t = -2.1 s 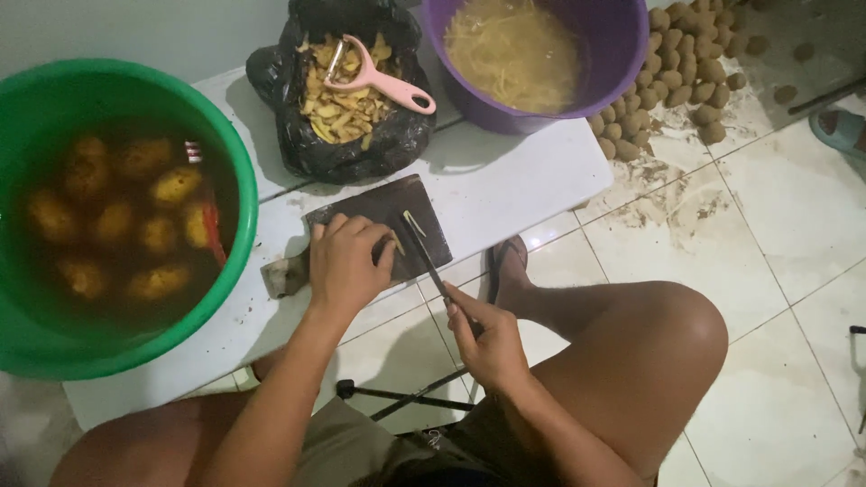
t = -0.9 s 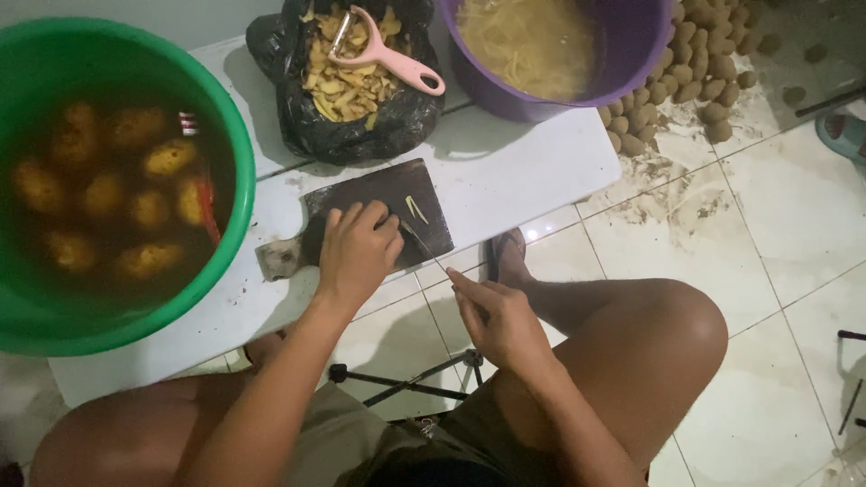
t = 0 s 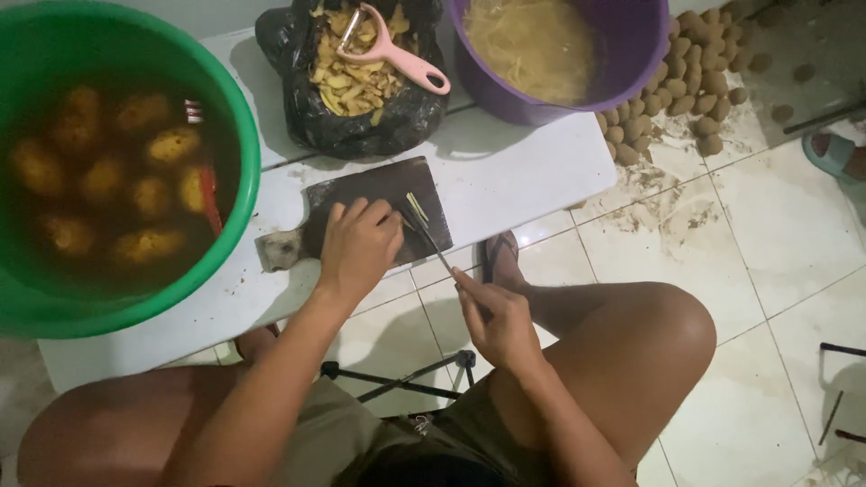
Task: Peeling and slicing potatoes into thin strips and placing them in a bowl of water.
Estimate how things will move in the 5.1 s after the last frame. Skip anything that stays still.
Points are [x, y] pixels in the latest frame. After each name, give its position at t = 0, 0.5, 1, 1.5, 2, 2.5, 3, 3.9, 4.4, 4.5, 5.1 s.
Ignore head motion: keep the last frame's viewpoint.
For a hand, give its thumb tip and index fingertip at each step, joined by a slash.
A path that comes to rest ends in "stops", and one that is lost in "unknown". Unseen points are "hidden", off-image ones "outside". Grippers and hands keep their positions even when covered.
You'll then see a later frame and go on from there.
left hand: [396, 225]/[397, 221] [390, 221]/[390, 222] [390, 220]/[391, 221] [391, 220]/[392, 220] [390, 223]/[393, 219] [389, 221]/[393, 220] [390, 220]/[391, 222] [389, 251]/[407, 204] [355, 220]/[371, 190] [339, 226]/[358, 203] [360, 223]/[367, 226]

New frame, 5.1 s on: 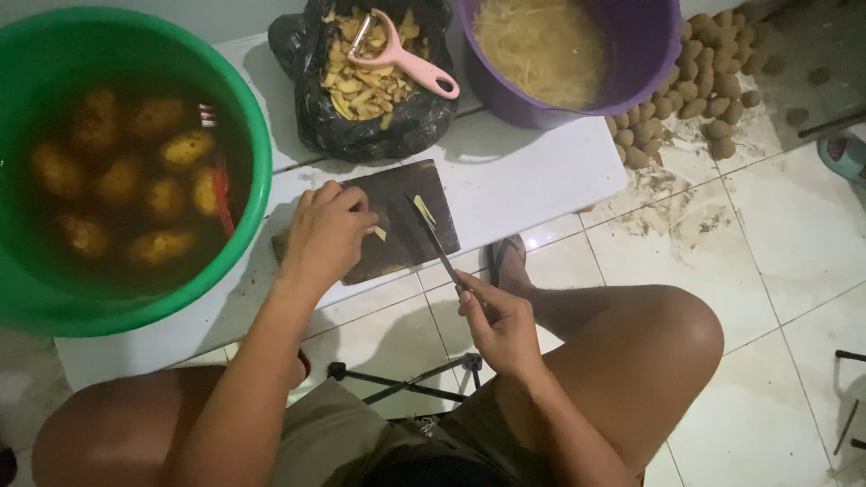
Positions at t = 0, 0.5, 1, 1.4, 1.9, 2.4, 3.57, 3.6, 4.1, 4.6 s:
kitchen knife with wooden handle: [447, 262] [441, 269] [430, 273] [429, 267] [438, 265] [431, 269] [430, 271] [430, 271] [429, 272] [435, 278]
small potato slice: [379, 233] [397, 233] [396, 230] [395, 229] [393, 227] hidden hidden hidden hidden hidden
left hand: [368, 225]/[375, 228] [388, 228]/[390, 229] stops
right hand: [469, 294]/[457, 271] [461, 296]/[449, 273] [447, 298]/[436, 277] [453, 299]/[441, 282] [461, 302]/[449, 281] [454, 303]/[440, 284] [451, 304]/[438, 281] [450, 303]/[437, 281] [450, 305]/[437, 285] [460, 317]/[446, 294]

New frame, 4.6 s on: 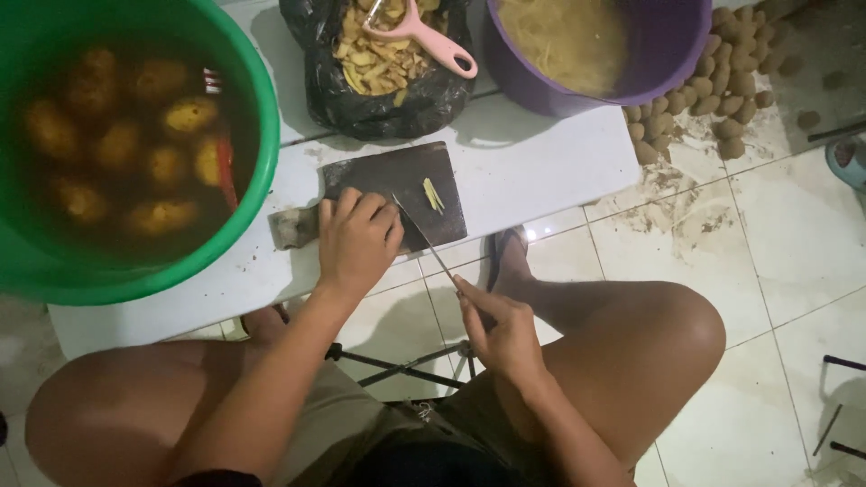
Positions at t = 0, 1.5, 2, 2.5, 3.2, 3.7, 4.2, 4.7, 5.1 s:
kitchen knife with wooden handle: [441, 264] [463, 248] [464, 249] [497, 253] [703, 110] [795, 8] [769, 50] [771, 60] [809, 58]
dark wooden cutting board: [391, 200] [391, 200] [390, 198] [404, 218] [531, 5] outside outside outside [601, 33]
bunch of thin potato strips: [433, 195] [433, 195] [433, 195] [439, 195] [565, 2] outside hidden hidden hidden
small potato slice: hidden [405, 179] [405, 179] [406, 195] outside hidden hidden hidden hidden
left hand: [393, 214]/[393, 212] [401, 216]/[393, 183] [325, 260]/[327, 179] [349, 281]/[327, 176] [414, 75]/outside outside outside outside [436, 181]/outside
right hand: [464, 304]/[451, 281] [478, 285]/[468, 266] [474, 281]/[462, 258] [500, 278]/[490, 255] [619, 146]/[585, 118] [708, 57]/[686, 42] [683, 83]/[655, 70] [679, 91]/[696, 58] [691, 95]/[700, 68]

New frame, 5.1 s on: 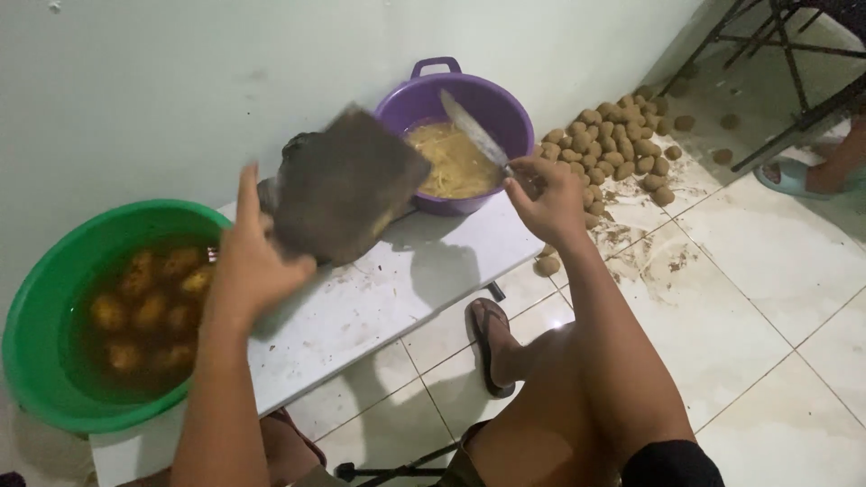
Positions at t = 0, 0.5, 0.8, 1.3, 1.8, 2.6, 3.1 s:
kitchen knife with wooden handle: [497, 156] [390, 307] [364, 311] [336, 317] stops
dark wooden cutting board: [345, 183] [338, 340] [326, 326] [294, 341] stops
left hand: [319, 271]/[255, 165] [306, 399]/[278, 309] [295, 368]/[272, 298] [296, 353]/[271, 331] [367, 429]/[361, 398] outside/[361, 476] [307, 421]/[307, 411]
right hand: [508, 180]/[509, 163] [422, 303]/[409, 289] [402, 308]/[393, 296] [402, 285]/[390, 257] [410, 286]/[408, 277] [435, 482]/[455, 470] [473, 311]/[474, 292]

